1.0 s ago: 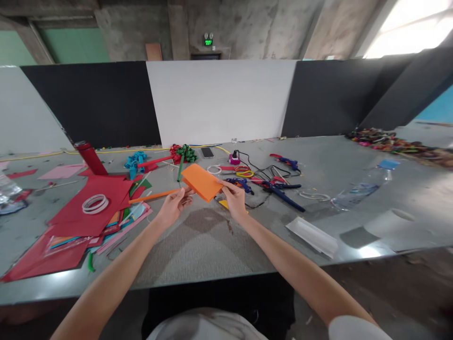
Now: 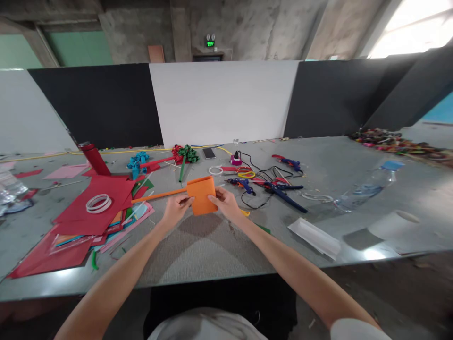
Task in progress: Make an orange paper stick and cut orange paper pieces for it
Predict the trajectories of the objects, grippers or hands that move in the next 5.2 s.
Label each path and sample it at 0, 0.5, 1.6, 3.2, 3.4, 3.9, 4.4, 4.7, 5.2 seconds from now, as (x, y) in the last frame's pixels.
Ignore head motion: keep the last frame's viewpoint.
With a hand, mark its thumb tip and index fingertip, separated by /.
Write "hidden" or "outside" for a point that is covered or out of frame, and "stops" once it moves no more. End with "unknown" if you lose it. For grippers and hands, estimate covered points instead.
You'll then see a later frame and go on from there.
orange paper sheet: (202, 195) (201, 198) (204, 203) (208, 194) (208, 194) (203, 190) (202, 191) (200, 188) (198, 185)
left hand: (195, 200)/(193, 204) (195, 201)/(190, 207) (197, 203)/(192, 213) (197, 203)/(194, 212) (197, 203)/(194, 212) (194, 201)/(191, 210) (192, 200)/(190, 208) stops
right hand: (208, 197)/(207, 192) (207, 200)/(204, 196) (214, 191)/(217, 200) (216, 188)/(222, 199) (216, 188)/(223, 198) (211, 192)/(218, 203) (207, 195)/(217, 206) (207, 196)/(218, 205) (206, 196)/(205, 205)

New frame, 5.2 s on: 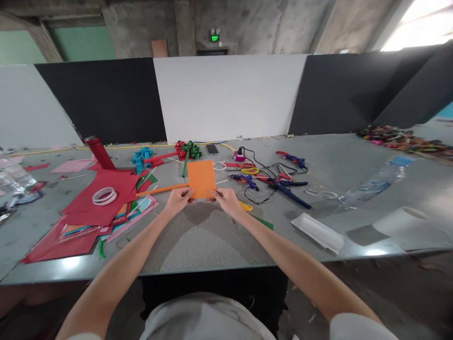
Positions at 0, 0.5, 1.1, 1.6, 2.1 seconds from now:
orange paper sheet: (202, 179) (202, 180) (203, 182) (214, 192) (211, 191)
left hand: (195, 191)/(193, 199) (198, 191)/(197, 196) (200, 195)/(196, 203) (206, 204)/(201, 212) (203, 202)/(199, 208)
right hand: (210, 190)/(208, 200) (209, 191)/(208, 200) (214, 187)/(224, 196) (227, 177)/(232, 189) (225, 179)/(231, 190)

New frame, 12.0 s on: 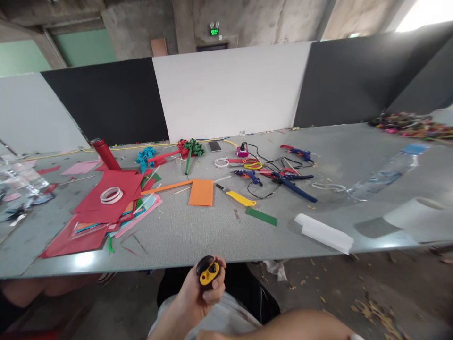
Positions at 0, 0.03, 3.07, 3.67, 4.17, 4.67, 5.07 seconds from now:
left hand: (215, 258)/(222, 266) (215, 258)/(222, 266) (218, 248)/(225, 259) (193, 188)/(198, 189) (201, 193)/(198, 183) (198, 194)/(196, 186) (194, 186)/(195, 184)

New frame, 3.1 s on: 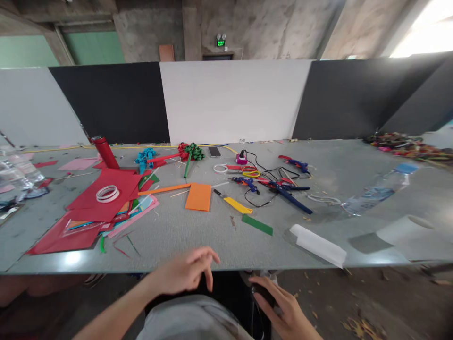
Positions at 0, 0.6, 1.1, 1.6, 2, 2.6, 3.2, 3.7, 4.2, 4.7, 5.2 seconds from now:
orange paper sheet: (199, 196) (199, 196) (198, 198) (198, 199) (199, 190) (198, 201) stops
yellow utility knife: (234, 203) (234, 203) (234, 203) (234, 203) (234, 203) (234, 203) (234, 203) (232, 243) (228, 239) (220, 239) (220, 236)
left hand: (212, 254)/(219, 266) (191, 191)/(195, 193) (198, 197)/(195, 187) (195, 198)/(194, 190) (192, 189)/(192, 188) (192, 190)/(190, 179) (204, 202)/(209, 195) (210, 208)/(215, 204) (212, 209)/(216, 207) (216, 212)/(213, 197) (215, 212)/(212, 196)

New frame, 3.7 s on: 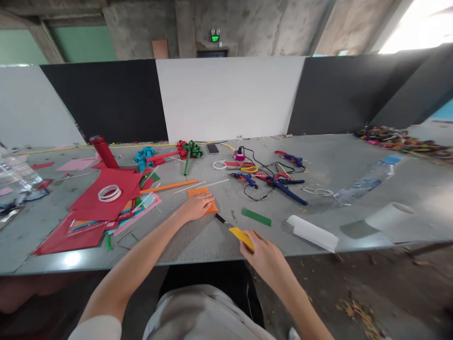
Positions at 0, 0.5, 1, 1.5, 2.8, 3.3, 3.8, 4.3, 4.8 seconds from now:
yellow utility knife: (237, 233) (233, 229) (226, 229) (225, 227) (230, 221) (227, 216) (225, 210) (221, 203) (218, 195)
left hand: (211, 203)/(216, 200) (213, 205)/(217, 203) (217, 207)/(214, 193) stops
right hand: (244, 243)/(241, 239) (239, 237)/(236, 230) (229, 232)/(224, 222) (227, 229)/(224, 220) (231, 222)/(226, 216) (227, 218)/(222, 210) (226, 212)/(222, 205) (223, 206)/(220, 199) (219, 198)/(220, 195)

